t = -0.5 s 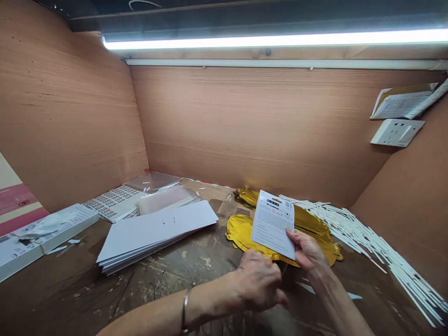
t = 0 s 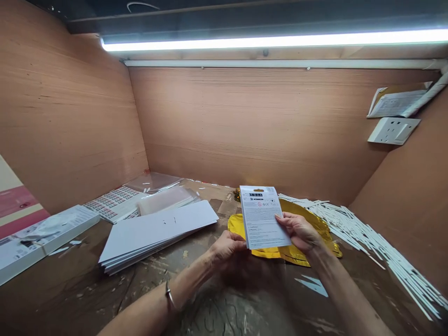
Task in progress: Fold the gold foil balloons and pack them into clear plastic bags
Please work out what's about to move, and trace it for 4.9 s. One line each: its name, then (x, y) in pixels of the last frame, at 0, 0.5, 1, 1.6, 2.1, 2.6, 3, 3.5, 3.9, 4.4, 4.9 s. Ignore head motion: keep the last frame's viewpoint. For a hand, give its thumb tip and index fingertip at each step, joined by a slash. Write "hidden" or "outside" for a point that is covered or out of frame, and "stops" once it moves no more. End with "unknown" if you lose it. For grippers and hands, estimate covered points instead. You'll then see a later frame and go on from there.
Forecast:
white printed packaging card: (264, 217) (262, 298) (263, 298) (256, 281) (253, 268) (252, 244) (253, 245) (254, 247) (253, 240) stops
clear plastic bag: hidden (229, 218) (222, 202) (229, 226) (232, 207) (252, 203) (257, 214) (256, 230) (253, 238) (255, 241) (253, 243)
left hand: (253, 244)/(250, 247) (235, 224)/(234, 232) (224, 222)/(222, 229) (228, 230)/(228, 239) (227, 222)/(228, 233) (248, 228)/(250, 225) (247, 239)/(252, 231) unknown
right hand: (276, 216)/(274, 216) (275, 286)/(274, 289) (275, 284)/(273, 281) (264, 265)/(262, 268) (266, 256)/(265, 263) (270, 243)/(268, 234) (267, 239)/(262, 231) (262, 251)/(262, 256) (261, 251)/(254, 251) (291, 227)/(295, 225) unknown

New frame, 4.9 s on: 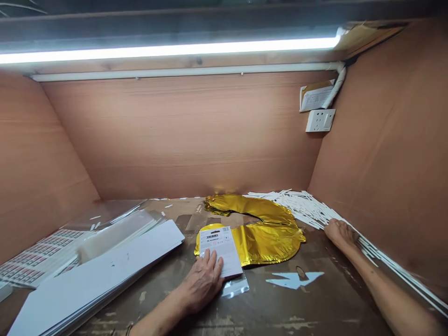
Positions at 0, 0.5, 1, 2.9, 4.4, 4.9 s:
white printed packaging card: (221, 251) (220, 241) (216, 247) (209, 267) (206, 263) (196, 227)
clear plastic bag: (223, 257) (221, 244) (217, 249) (212, 273) (207, 265) (196, 227)
white straw: hidden (267, 245) (237, 258) hidden hidden hidden
left hand: (221, 277)/(223, 260) (224, 262)/(223, 261) (227, 271)/(225, 267) (215, 263)/(218, 244) (195, 291)/(196, 297) (181, 248)/(181, 240)

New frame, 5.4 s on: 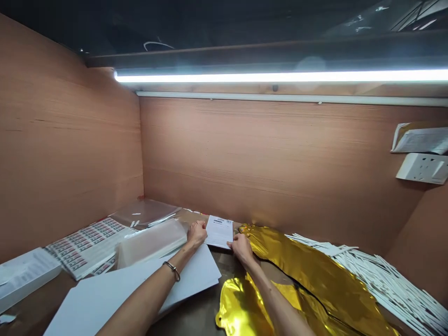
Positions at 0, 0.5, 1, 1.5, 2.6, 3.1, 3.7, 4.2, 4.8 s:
gold foil balloon: (301, 289) (301, 289) (343, 334) outside outside outside hidden hidden outside
left hand: (204, 236)/(206, 233) (207, 231)/(207, 231) (330, 323)/(323, 296) (340, 287)/(334, 294) (231, 253)/(236, 247) (237, 249)/(236, 253) (265, 271)/(268, 270) outside outside
right hand: (230, 242)/(232, 240) (241, 247)/(242, 243) (357, 327)/(351, 324) (360, 274)/(368, 283) outside outside outside outside outside

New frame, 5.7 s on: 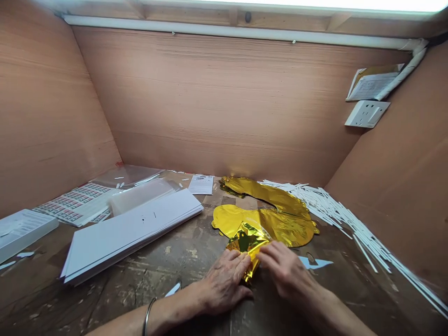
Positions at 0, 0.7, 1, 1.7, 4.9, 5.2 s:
gold foil balloon: (250, 247) (254, 247) (255, 246) (265, 252) hidden (248, 262)
white printed packaging card: (137, 227) (137, 227) (137, 227) (137, 227) (148, 232) (215, 274)
left hand: (253, 297)/(254, 268) (244, 252)/(245, 246) (243, 258)/(247, 238) (254, 262)/(263, 254) (113, 266)/(135, 250) (173, 284)/(191, 271)
right hand: (264, 261)/(253, 255) (263, 254)/(263, 253) (266, 256)/(270, 251) unknown

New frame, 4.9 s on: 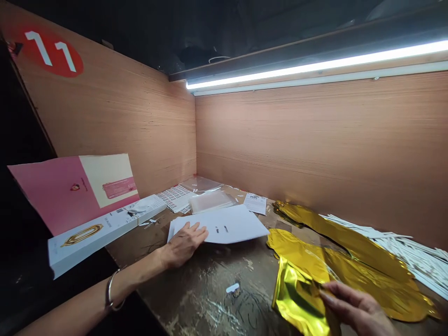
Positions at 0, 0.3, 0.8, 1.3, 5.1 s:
gold foil balloon: hidden (314, 288) (310, 312) hidden hidden
white printed packaging card: (221, 227) (276, 285) (280, 279) (320, 299) hidden
left hand: (201, 242)/(212, 237) (240, 274)/(253, 272) (250, 243)/(254, 235) (321, 333)/(310, 283) (216, 206)/(214, 195)

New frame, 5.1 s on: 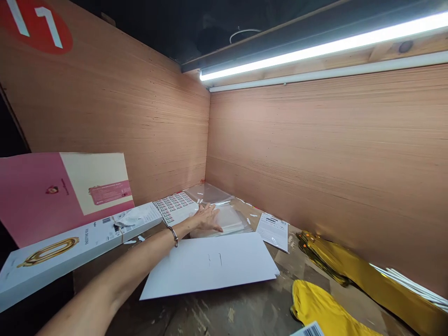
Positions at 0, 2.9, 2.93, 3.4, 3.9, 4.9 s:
clear plastic bag: (223, 220) (220, 218) (220, 218) (249, 208) (272, 285) outside
left hand: (221, 230)/(220, 213) (208, 210)/(205, 207) (208, 210)/(205, 207) (237, 215)/(238, 217) (289, 300)/(278, 309) (255, 289)/(254, 293)

